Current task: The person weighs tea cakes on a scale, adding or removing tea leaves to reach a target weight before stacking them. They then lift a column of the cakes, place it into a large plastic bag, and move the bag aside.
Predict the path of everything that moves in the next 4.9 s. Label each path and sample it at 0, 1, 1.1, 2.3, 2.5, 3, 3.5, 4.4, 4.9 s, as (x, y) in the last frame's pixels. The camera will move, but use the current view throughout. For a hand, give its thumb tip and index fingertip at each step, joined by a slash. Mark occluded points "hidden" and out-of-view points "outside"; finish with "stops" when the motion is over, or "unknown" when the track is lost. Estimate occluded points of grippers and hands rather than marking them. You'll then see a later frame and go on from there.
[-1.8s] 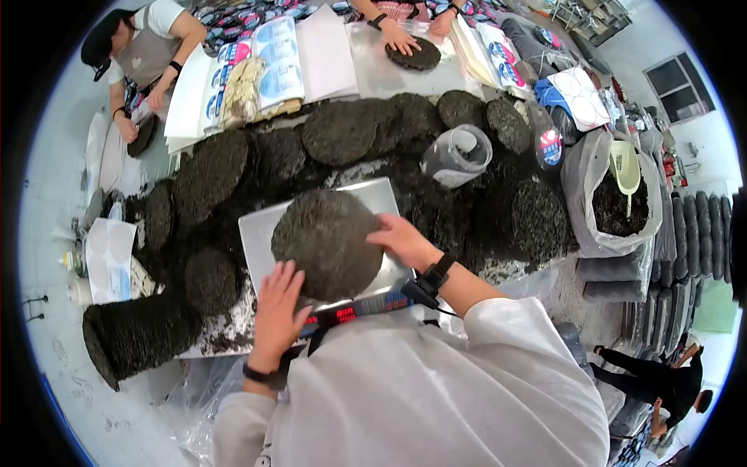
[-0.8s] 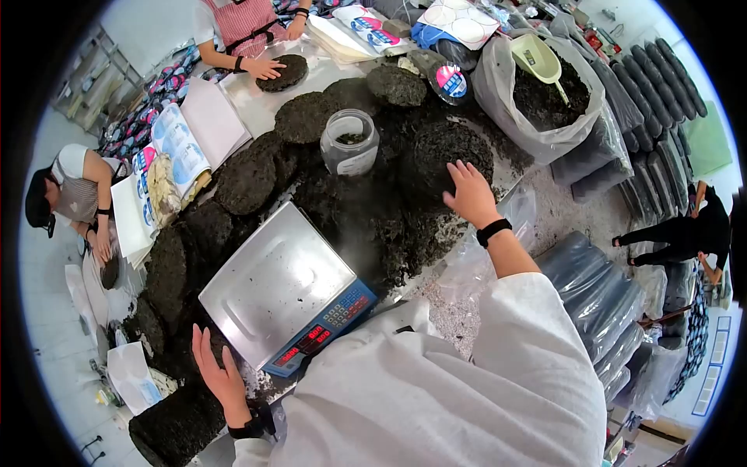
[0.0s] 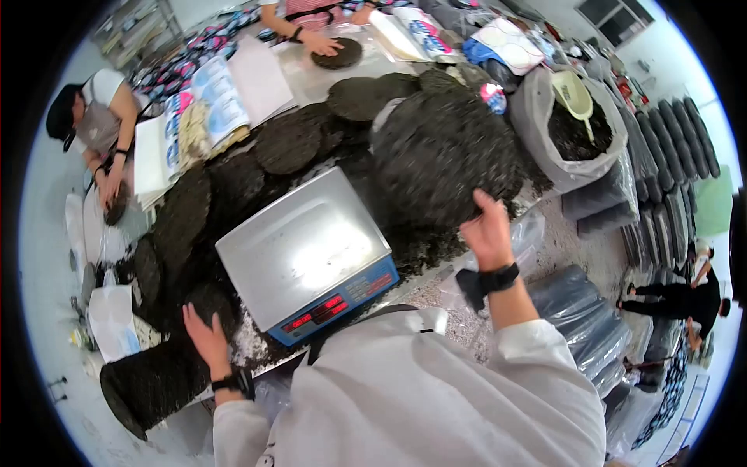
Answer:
round dark tea cake: (446, 158) (307, 248) (307, 248) hidden hidden hidden hidden hidden hidden
round dark tea cake: (210, 309) (172, 314) (174, 315) (324, 251) (336, 169) (427, 87) stops
round dark tea cake: hidden (488, 163) (488, 163) (488, 163) (488, 163) (488, 163) (503, 150) (293, 249) (292, 259)
left hand: (214, 313)/(191, 302) (183, 331)/(176, 324) (180, 332)/(176, 326) (317, 296)/(311, 265) (286, 279)/(275, 251) (275, 269)/(270, 245) (296, 278)/(294, 254) (216, 300)/(196, 293) (225, 332)/(209, 313)
right hand: (478, 189)/(474, 172) (377, 268)/(364, 248) (381, 264)/(370, 244) (351, 227)/(353, 210) (381, 139)/(380, 130) (494, 162)/(513, 137) (520, 178)/(525, 160) (339, 272)/(316, 247) (333, 287)/(308, 266)

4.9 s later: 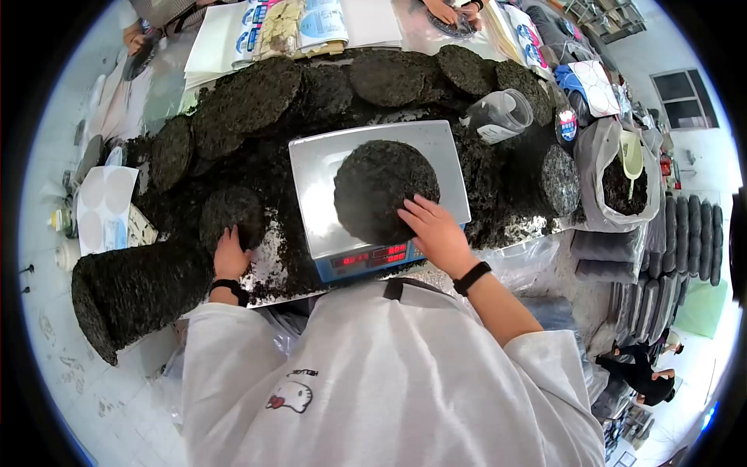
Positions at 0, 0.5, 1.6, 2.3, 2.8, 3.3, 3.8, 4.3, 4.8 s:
round dark tea cake: (386, 191) (427, 158) (416, 195) hidden hidden hidden hidden hidden hidden
round dark tea cake: (231, 218) (207, 223) (334, 130) (409, 194) (407, 191) (432, 79) (465, 68) stops
round dark tea cake: (559, 180) (559, 180) (559, 180) (559, 180) (559, 180) (559, 180) (559, 180) (564, 179) (527, 160)
left hand: (245, 248)/(232, 222) (192, 264)/(183, 253) (304, 207)/(284, 186) (390, 249)/(385, 214) (373, 215)/(379, 185) (348, 213)/(337, 181) (368, 203)/(360, 173) (407, 218)/(410, 186) (501, 164)/(504, 160)
right hand: (420, 235)/(405, 204) (476, 201)/(476, 187) (497, 231)/(498, 210) (494, 218)/(492, 198) (473, 184)/(470, 167) (474, 103)/(469, 96) (534, 172)/(549, 153) (552, 203)/(561, 184) (542, 212)/(541, 195)

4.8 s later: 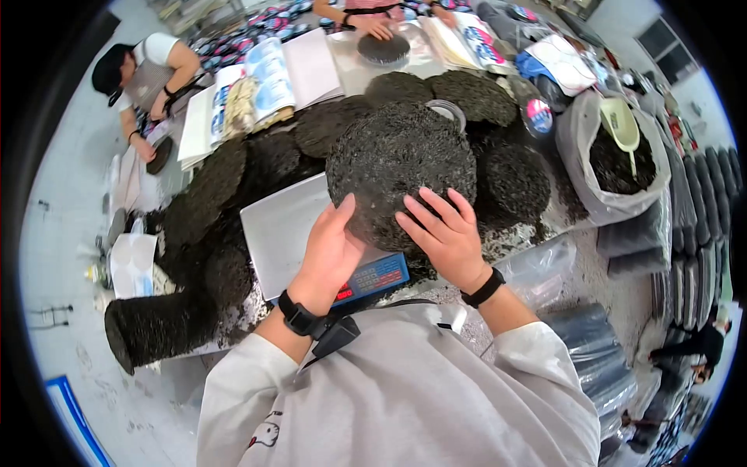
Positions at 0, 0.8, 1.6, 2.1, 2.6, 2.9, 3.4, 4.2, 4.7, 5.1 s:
round dark tea cake: (400, 175) (347, 183) (316, 188) (311, 227) (311, 227) (311, 227) (311, 227) hidden hidden hidden
round dark tea cake: (228, 274) (228, 274) (228, 274) (228, 274) (225, 272) (213, 266) (206, 291) (283, 200) (294, 232) (294, 232)
left hand: (341, 193)/(362, 187) (308, 206)/(317, 194) (188, 247)/(204, 226) (250, 295)/(234, 275) (243, 296)/(233, 278) (210, 291)/(204, 280) (196, 325)/(190, 315) (266, 256)/(271, 229) (217, 249)/(201, 216) (262, 209)/(248, 181)
right hand: (425, 226)/(407, 208) (363, 189)/(364, 184) (347, 196)/(343, 184) (425, 260)/(425, 251) (355, 280)/(350, 268) (309, 234)/(303, 226) (303, 211)/(305, 210) (408, 236)/(402, 224) (408, 199)/(404, 185) (374, 208)/(383, 191)

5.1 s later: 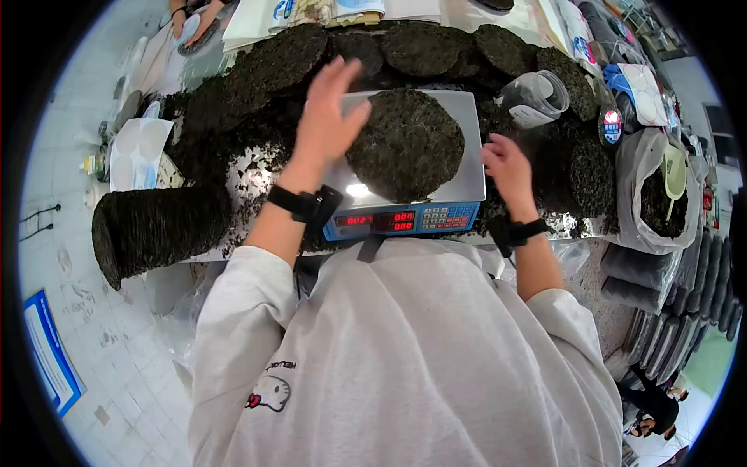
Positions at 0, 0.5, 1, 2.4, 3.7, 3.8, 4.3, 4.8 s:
round dark tea cake: (404, 144) (407, 163) (463, 43) stops
round dark tea cake: (589, 177) (589, 177) (589, 177) (411, 144) (363, 131) stops
round dark tea cake: hidden hidden hidden hidden (145, 225) (149, 219) (138, 225) (291, 103)
tall column of dark tea cakes: (158, 231) (158, 231) (158, 231) (158, 231) (178, 244) (184, 240) (190, 208) (190, 208)
left hand: (367, 104)/(360, 64) (369, 143)/(365, 113) (283, 163)/(275, 137) (358, 168)/(355, 141) (160, 247)/(165, 231) (165, 239)/(171, 224) (155, 239)/(163, 224) (151, 245)/(117, 228)
right hand: (481, 149)/(489, 136) (452, 145)/(446, 140) (526, 109)/(542, 95) (483, 190)/(476, 164) (142, 254)/(112, 254) (147, 252)/(116, 251) (160, 228)/(130, 226) (350, 121)/(340, 90)

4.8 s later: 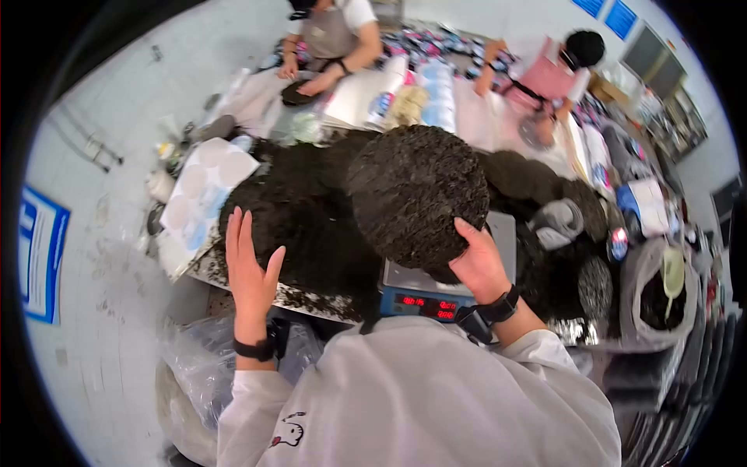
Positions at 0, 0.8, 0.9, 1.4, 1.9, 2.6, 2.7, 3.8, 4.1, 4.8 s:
round dark tea cake: (418, 195) (474, 256) (497, 234) (479, 240) (481, 243) (457, 228) (464, 177) (466, 165) stops
round dark tea cake: hidden hidden hidden hidden hidden (598, 271) (598, 271) (640, 280) (563, 229) (488, 247)
left hand: (272, 244)/(247, 213) (446, 229)/(441, 180) (409, 204)/(395, 170) (475, 251)/(463, 215) (433, 204)/(428, 183) (414, 265)/(411, 231) (365, 240)/(350, 200) (268, 228)/(260, 205) (273, 224)/(267, 208) (261, 224)/(260, 208)
right hand: (460, 218)/(453, 198) (506, 269)/(499, 255) (518, 261)/(518, 244) (475, 283)/(482, 246) (563, 267)/(572, 259) (481, 242)/(477, 238) (489, 196)/(486, 193) (629, 298)/(633, 291) (581, 265)/(580, 252) (494, 295)/(494, 295)

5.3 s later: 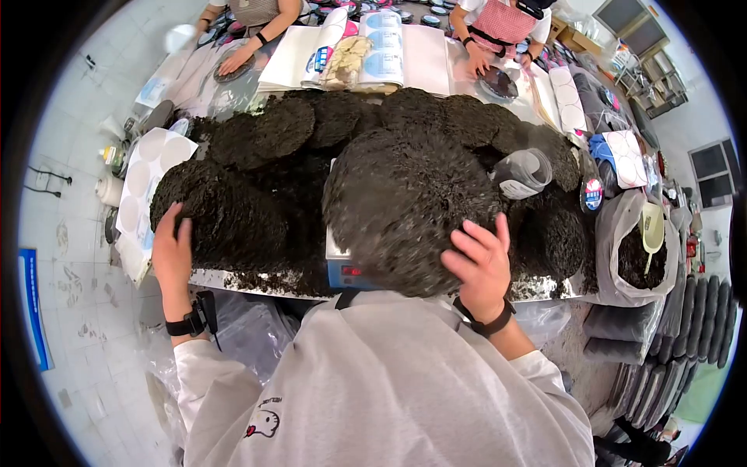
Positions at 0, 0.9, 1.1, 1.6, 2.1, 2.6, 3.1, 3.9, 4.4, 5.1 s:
round dark tea cake: (409, 210) (387, 206) stops
round dark tea cake: (189, 196) (178, 196) (175, 194) (188, 211) (200, 223) (202, 225) (204, 222) (204, 219) (205, 222) (191, 228)
left hand: (190, 222)/(181, 205) (169, 235)/(160, 215) (153, 234)/(151, 211) (173, 262)/(174, 239) (198, 279)/(192, 245) (199, 281)/(189, 245) (200, 282)/(190, 247) (204, 281)/(194, 246) (202, 280)/(193, 245) (175, 271)/(164, 241)
right hand: (453, 253)/(447, 245) (377, 238)/(376, 208) (359, 249)/(350, 223) (329, 217)/(318, 195) (217, 216)/(215, 208) (208, 202)/(212, 203) (201, 190)/(205, 184) (209, 184)/(212, 181) (215, 215)/(215, 213) (249, 174)/(251, 180)

